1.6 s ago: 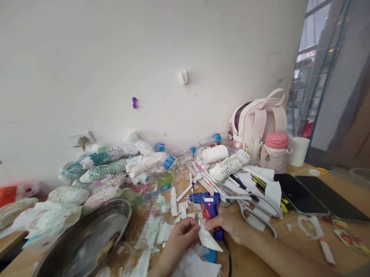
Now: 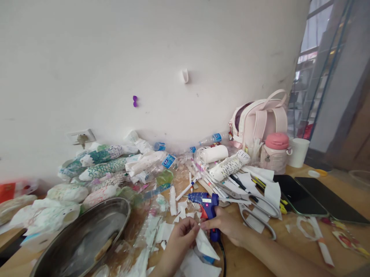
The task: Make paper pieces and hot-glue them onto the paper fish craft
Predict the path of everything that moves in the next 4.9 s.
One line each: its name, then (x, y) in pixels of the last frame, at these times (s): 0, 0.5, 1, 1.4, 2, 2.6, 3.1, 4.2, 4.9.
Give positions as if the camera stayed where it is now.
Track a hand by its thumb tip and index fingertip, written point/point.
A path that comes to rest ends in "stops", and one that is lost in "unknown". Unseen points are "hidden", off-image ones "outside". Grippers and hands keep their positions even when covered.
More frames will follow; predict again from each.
blue hot glue gun: (209, 205) (210, 205) (210, 204) (214, 199) (211, 201) (212, 201) (211, 202) (211, 202) hidden
folded white paper piece: (205, 243) (204, 241) (206, 241) (206, 230) (201, 225) (202, 224) (199, 221) (199, 222) (193, 219)
left hand: (202, 223)/(196, 233) (202, 222)/(195, 233) (200, 221)/(197, 232) (201, 221)/(197, 233) (199, 217)/(194, 229) (203, 223)/(196, 234) (198, 219)/(193, 228) (196, 215)/(193, 226) (189, 213)/(187, 222)
right hand: (201, 228)/(203, 216) (200, 226)/(204, 216) (202, 224)/(205, 214) (204, 213)/(207, 210) (200, 217)/(205, 212) stops

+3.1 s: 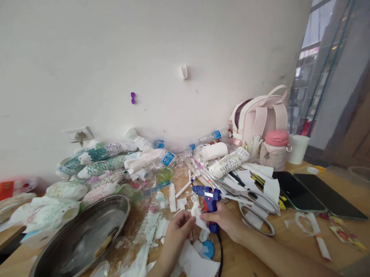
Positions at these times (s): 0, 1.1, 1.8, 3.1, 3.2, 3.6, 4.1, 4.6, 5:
blue hot glue gun: (210, 199) (210, 199) hidden (211, 209) stops
folded white paper piece: (199, 217) (198, 219) (192, 215) (192, 216) (192, 216) (193, 216) (194, 217) (193, 218) (190, 216)
paper fish with black scales: (229, 163) (229, 163) (229, 163) (225, 168) (224, 168) (231, 167) (241, 160) (235, 168) (242, 236)
left hand: (198, 215)/(192, 224) (195, 212)/(192, 222) (188, 209)/(186, 218) (188, 210)/(185, 218) (188, 210)/(186, 219) (188, 210)/(186, 219) (189, 210)/(187, 218) (188, 211)/(186, 218) (186, 210)/(183, 219)

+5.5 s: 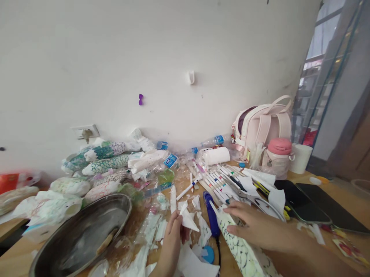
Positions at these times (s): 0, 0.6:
right hand: (228, 226)/(223, 211) (205, 212)/(212, 217)

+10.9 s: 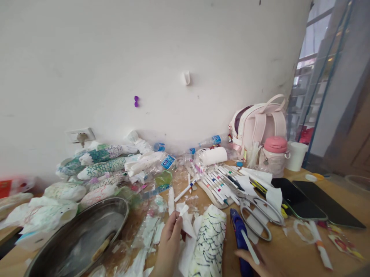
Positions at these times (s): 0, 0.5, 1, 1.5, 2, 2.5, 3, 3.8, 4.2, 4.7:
blue hot glue gun: hidden hidden (238, 234) (217, 212) (219, 222) stops
folded white paper piece: (187, 222) (186, 222) (177, 213) (170, 206) (170, 205) (176, 210) (179, 223) (192, 219) (190, 225) (192, 223)
left hand: (184, 214)/(185, 225) (185, 214)/(185, 224) (173, 210)/(174, 220) (167, 207)/(168, 216) (166, 208)/(168, 216) (172, 211)/(172, 222) (173, 216)/(172, 227) (174, 210)/(174, 213) (177, 212)/(177, 214) (178, 211)/(179, 212)

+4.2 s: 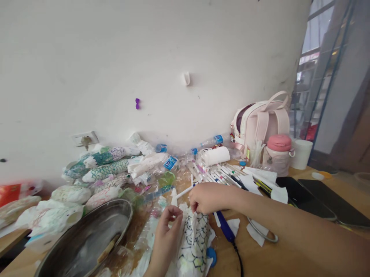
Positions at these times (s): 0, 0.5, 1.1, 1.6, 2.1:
blue hot glue gun: (225, 225) (225, 225) (225, 225) (221, 213) (239, 207)
paper fish with black scales: (193, 243) (193, 243) (195, 240) (196, 240) (203, 240)
left hand: (181, 213)/(181, 215) (182, 212)/(183, 213) (189, 219)/(185, 214) (188, 218)/(184, 214) (189, 220)/(193, 218)
right hand: (202, 208)/(195, 216) (204, 204)/(194, 212) (227, 234)/(228, 229) (225, 223)/(225, 225) (225, 215)/(236, 234)

